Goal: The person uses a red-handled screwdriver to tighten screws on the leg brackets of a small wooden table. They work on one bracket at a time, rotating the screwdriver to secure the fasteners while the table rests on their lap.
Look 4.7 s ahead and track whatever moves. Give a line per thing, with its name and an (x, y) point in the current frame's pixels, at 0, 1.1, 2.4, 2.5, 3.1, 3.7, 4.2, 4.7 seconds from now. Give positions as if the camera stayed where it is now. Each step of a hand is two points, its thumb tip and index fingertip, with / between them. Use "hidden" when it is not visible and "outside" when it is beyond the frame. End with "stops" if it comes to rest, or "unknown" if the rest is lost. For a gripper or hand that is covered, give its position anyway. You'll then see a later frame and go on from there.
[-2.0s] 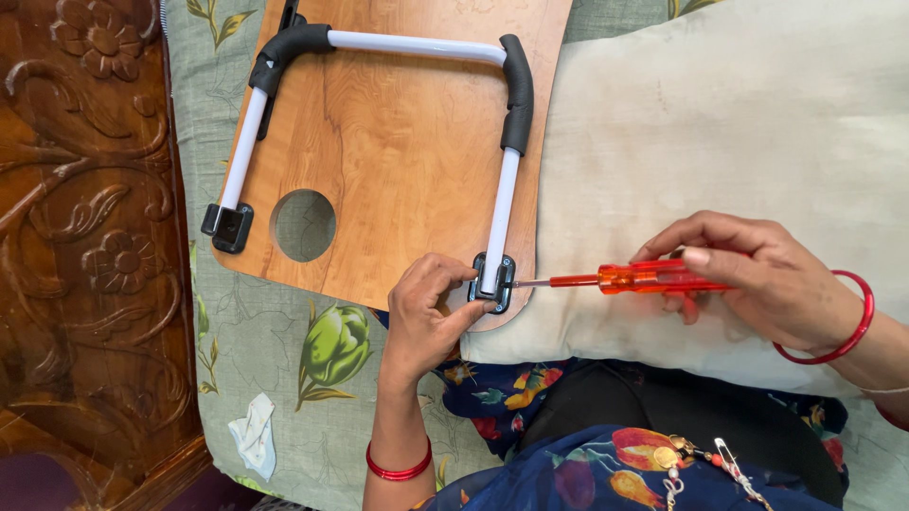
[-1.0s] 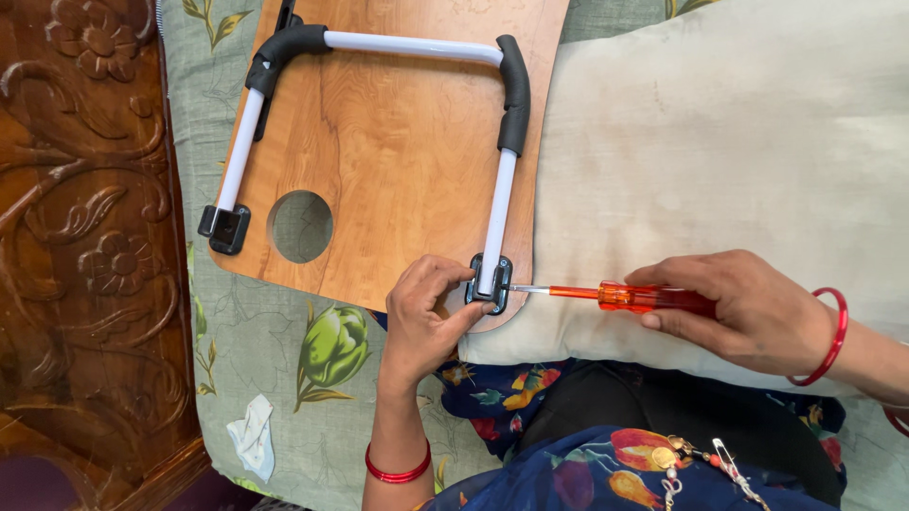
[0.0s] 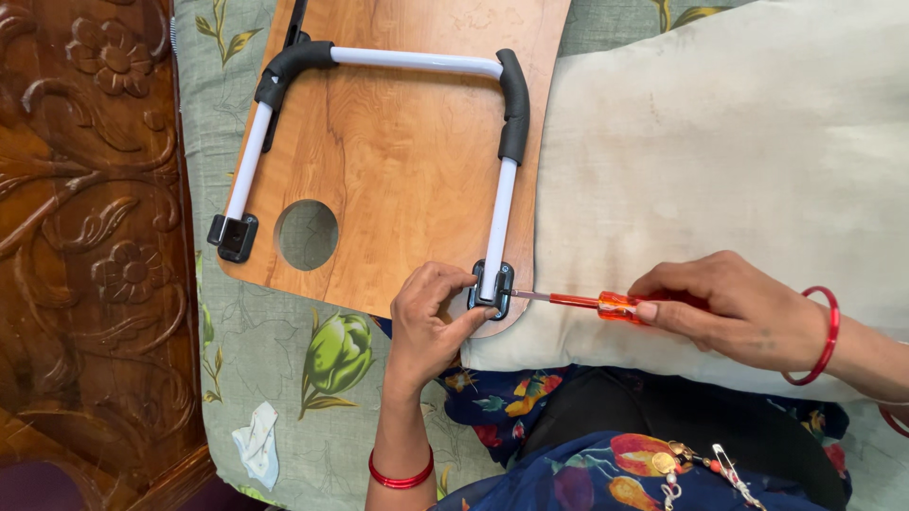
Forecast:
right hand: (635, 306)/(639, 314) (636, 327)/(633, 298) (673, 270)/(642, 285) (666, 288)/(639, 289) (652, 340)/(633, 314) (631, 319)/(626, 292) (679, 275)/(624, 289) (652, 328)/(639, 289)

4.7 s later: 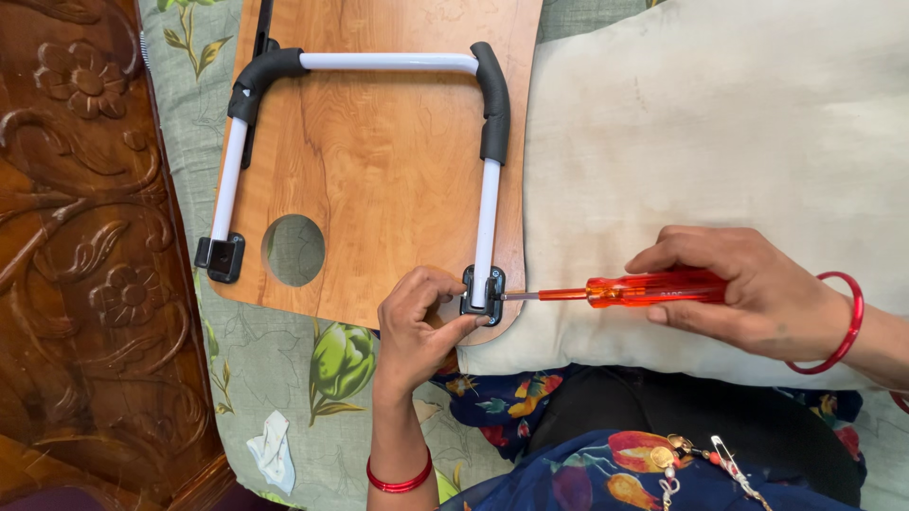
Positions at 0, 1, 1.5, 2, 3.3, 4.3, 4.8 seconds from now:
right hand: (649, 319)/(634, 278) (658, 300)/(641, 279) (653, 274)/(639, 281) (650, 288)/(634, 267) (661, 277)/(649, 282) (674, 246)/(642, 274) (664, 286)/(638, 287)

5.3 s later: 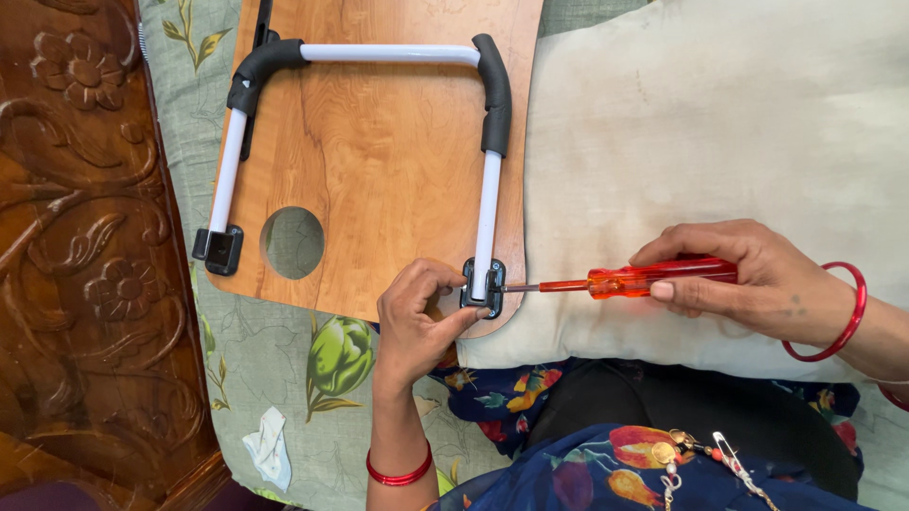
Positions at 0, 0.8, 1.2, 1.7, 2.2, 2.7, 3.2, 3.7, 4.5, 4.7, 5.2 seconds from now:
red-handled screwdriver: (618, 282) (618, 276) (619, 286) (618, 284) (620, 280) (620, 291) (620, 277) (622, 277) (622, 274) (620, 271) (619, 264)
left hand: (482, 311)/(456, 290) (484, 310)/(460, 282) (485, 311)/(460, 282) (485, 311)/(461, 283) (479, 313)/(461, 282) (462, 292)/(462, 284) stops
right hand: (650, 288)/(643, 278) (661, 252)/(645, 259) (657, 269)/(637, 259) (649, 261)/(631, 263) (660, 265)/(645, 255) (651, 276)/(637, 278) (686, 238)/(648, 253) (685, 256)/(651, 250) (723, 219)/(653, 244) (738, 205)/(648, 258) (684, 245)/(656, 243)

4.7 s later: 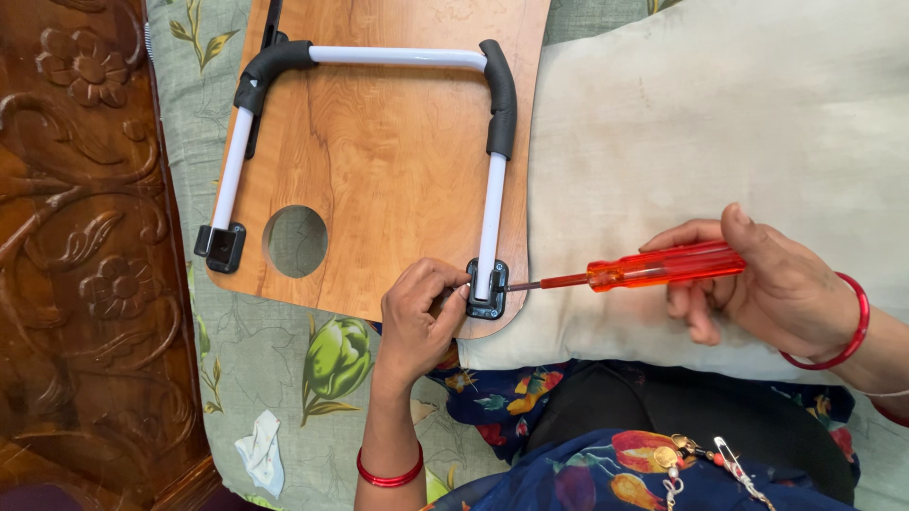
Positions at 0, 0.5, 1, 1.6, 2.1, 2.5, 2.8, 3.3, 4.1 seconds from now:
right hand: (738, 208)/(649, 260) (685, 249)/(657, 246) (676, 240)/(650, 239) (683, 279)/(678, 271) (671, 300)/(649, 275) (680, 283)/(669, 275) (690, 296)/(656, 288) (678, 263)/(654, 266) (669, 271)/(648, 279)

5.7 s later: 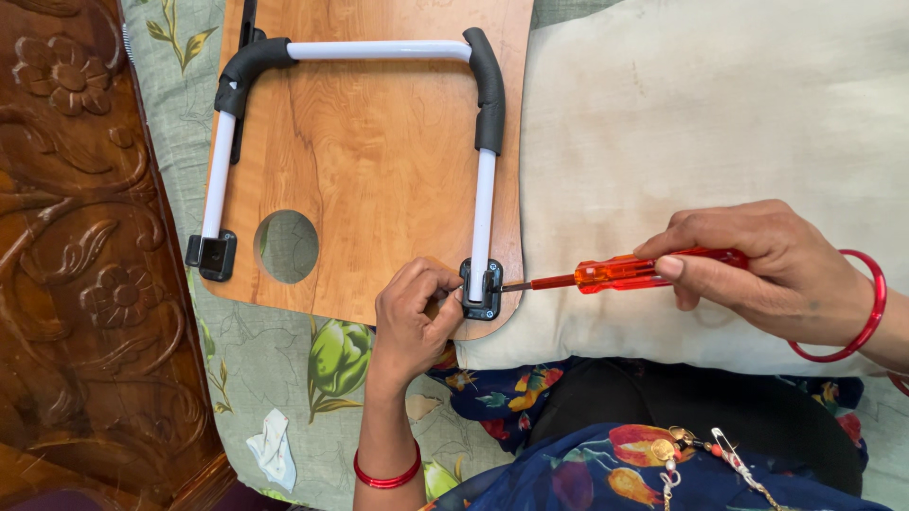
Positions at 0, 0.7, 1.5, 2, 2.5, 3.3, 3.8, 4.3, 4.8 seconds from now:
red-handled screwdriver: (618, 273) (618, 289) (625, 310) (624, 294) (618, 294) (617, 305) (617, 299) (621, 273) (622, 283)
right hand: (665, 266)/(642, 270) (656, 322)/(633, 291) (690, 239)/(666, 243) (671, 315)/(684, 292) (669, 308)/(671, 296) (655, 336)/(638, 317) (648, 330)/(630, 316) (692, 246)/(667, 254) (674, 250)/(637, 252)

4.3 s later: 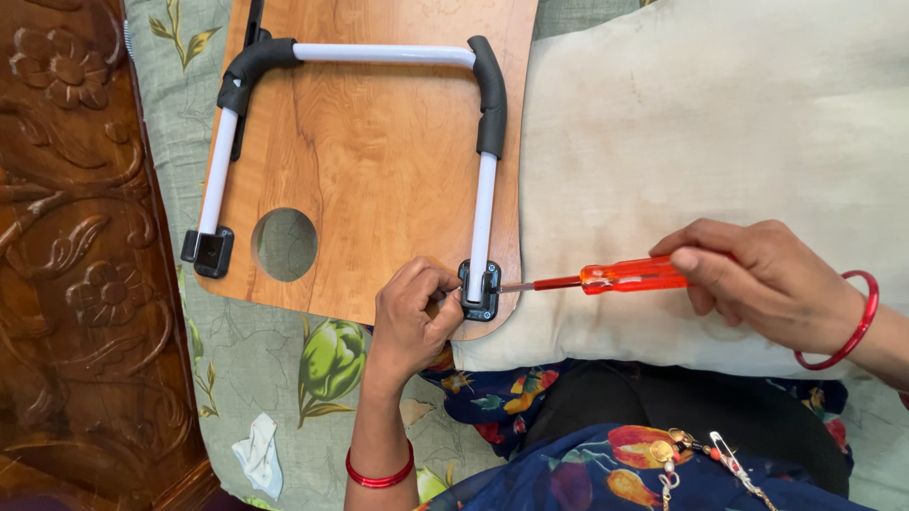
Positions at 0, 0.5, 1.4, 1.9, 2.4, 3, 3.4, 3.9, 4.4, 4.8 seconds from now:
red-handled screwdriver: (618, 277) (620, 286) (628, 284) (641, 279) (647, 275) (643, 267) (644, 270) (639, 267) (636, 275) (636, 308)
right hand: (687, 252)/(661, 260) (670, 255)/(634, 258) (677, 255)/(661, 253) (694, 263)/(679, 261) (709, 251)/(693, 253) (706, 270)/(691, 254) (704, 272)/(689, 261) (705, 277)/(686, 268) (692, 264)/(665, 254) (701, 229)/(665, 233)

